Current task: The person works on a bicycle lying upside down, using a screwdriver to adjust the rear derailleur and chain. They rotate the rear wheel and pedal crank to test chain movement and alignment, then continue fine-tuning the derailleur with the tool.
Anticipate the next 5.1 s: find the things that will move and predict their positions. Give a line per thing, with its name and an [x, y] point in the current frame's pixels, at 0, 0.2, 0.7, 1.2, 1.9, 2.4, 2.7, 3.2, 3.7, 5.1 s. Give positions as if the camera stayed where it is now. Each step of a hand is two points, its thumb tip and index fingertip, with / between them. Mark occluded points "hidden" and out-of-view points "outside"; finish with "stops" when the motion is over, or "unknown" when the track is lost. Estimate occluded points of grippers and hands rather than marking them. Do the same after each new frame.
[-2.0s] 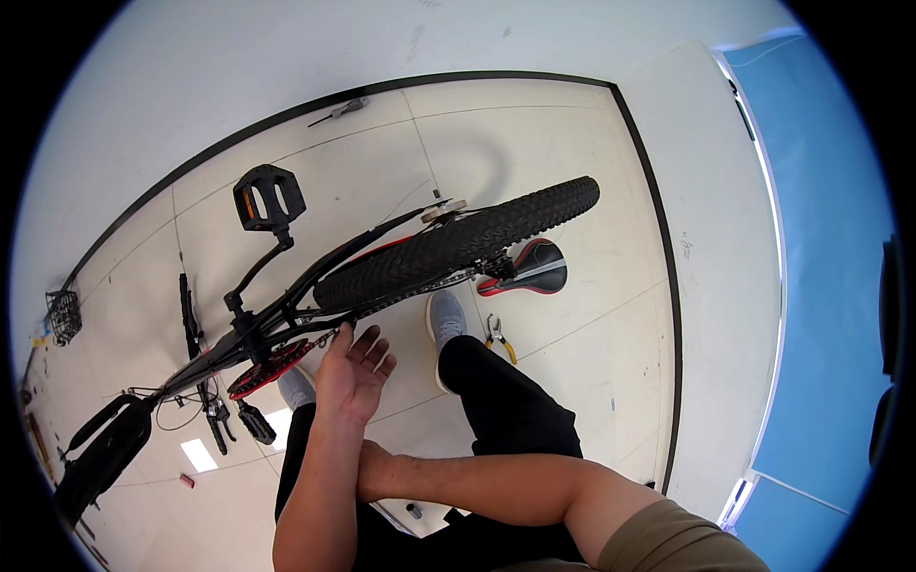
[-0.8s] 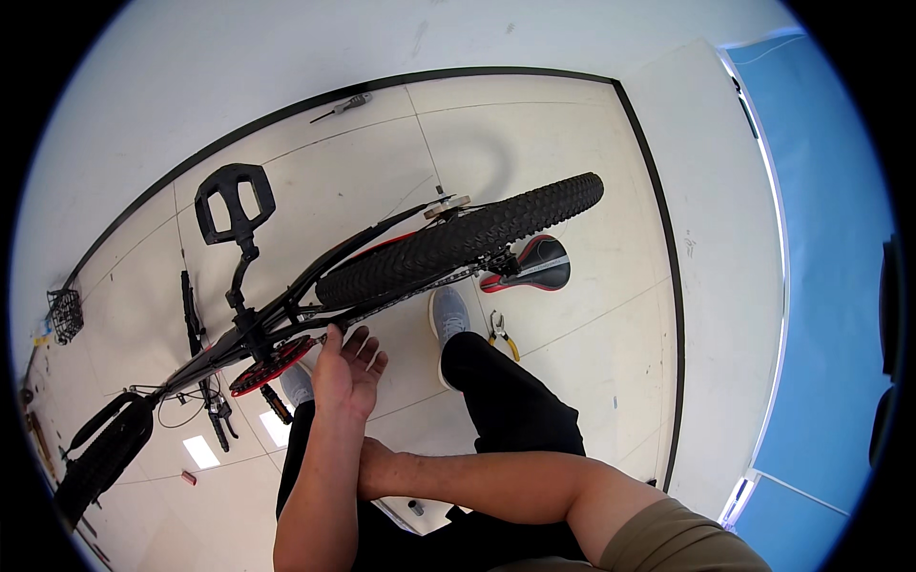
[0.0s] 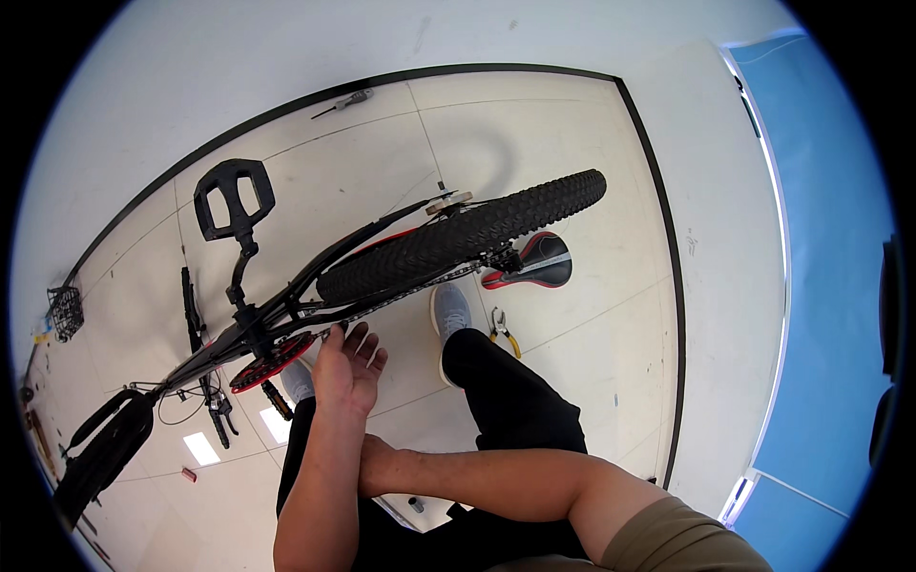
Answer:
bicycle chain: [381, 302] [381, 302] [381, 302] [383, 304] [361, 317] stops
left hand: [337, 324]/[349, 324] [350, 318]/[363, 321] [335, 322]/[348, 322] [347, 316]/[359, 319] [357, 312]/[371, 314] [358, 312]/[369, 316] [354, 311]/[369, 315] [358, 312]/[370, 317] [356, 312]/[371, 315] [361, 309]/[376, 310]

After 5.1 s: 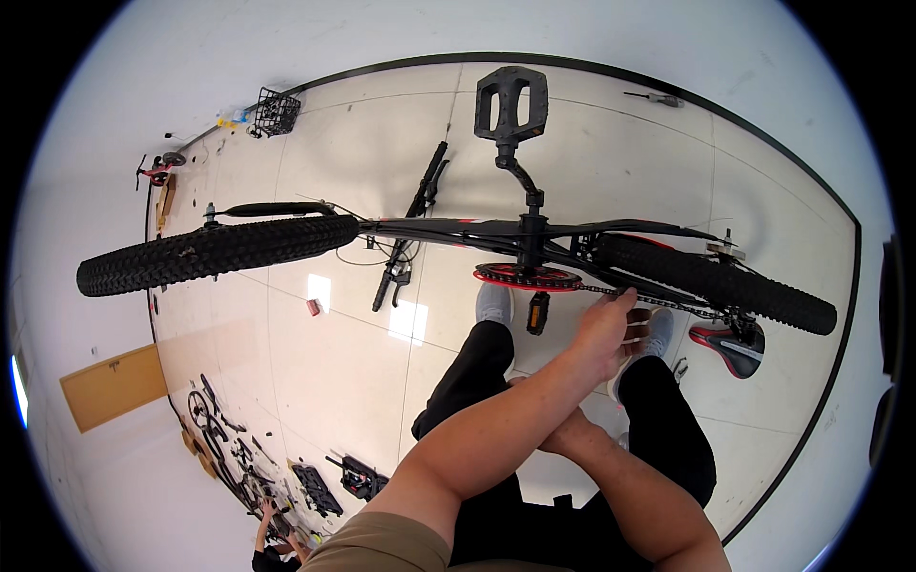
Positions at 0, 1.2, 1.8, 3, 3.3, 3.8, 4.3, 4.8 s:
left hand: [630, 287]/[635, 296] [613, 284]/[620, 291] [615, 283]/[621, 292] [614, 283]/[621, 293] [612, 281]/[619, 292] [615, 282]/[622, 294] [646, 286]/[651, 295] [661, 316]/[658, 279]
right hand: [508, 418]/[515, 397] [504, 414]/[512, 403] [505, 414]/[513, 397] [507, 415]/[510, 402] [505, 417]/[514, 397] [506, 415]/[507, 401] [506, 418]/[513, 383] [559, 354]/[565, 334]

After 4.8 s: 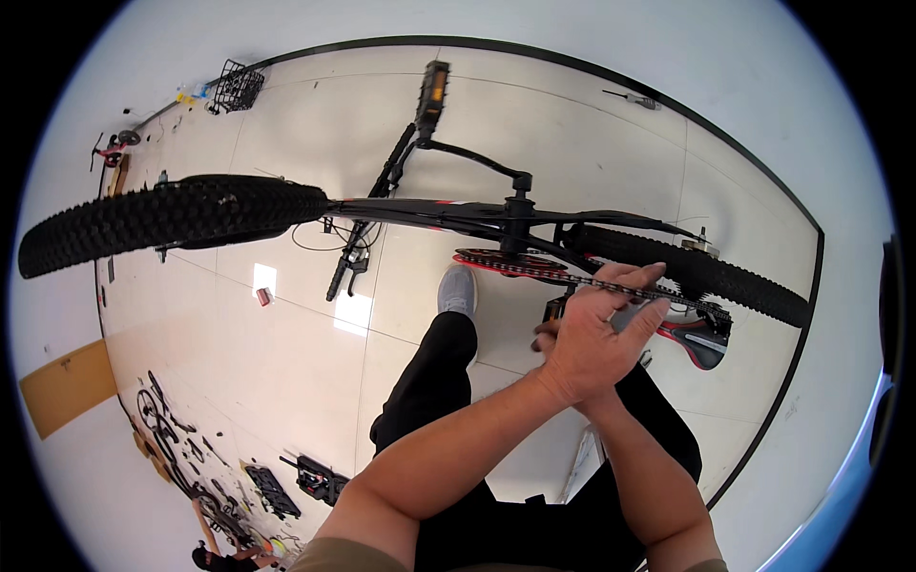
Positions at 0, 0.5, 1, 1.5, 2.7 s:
bicycle chain: [601, 285] [573, 259] [580, 270] stops
left hand: [661, 305]/[656, 269] [579, 263]/[568, 244] [505, 266]/[496, 264] [508, 266]/[498, 234] [486, 264]/[495, 254]
right hand: [541, 346]/[545, 325] [589, 264]/[568, 247] [564, 265]/[550, 267] [563, 265]/[554, 270] [560, 269]/[559, 274]

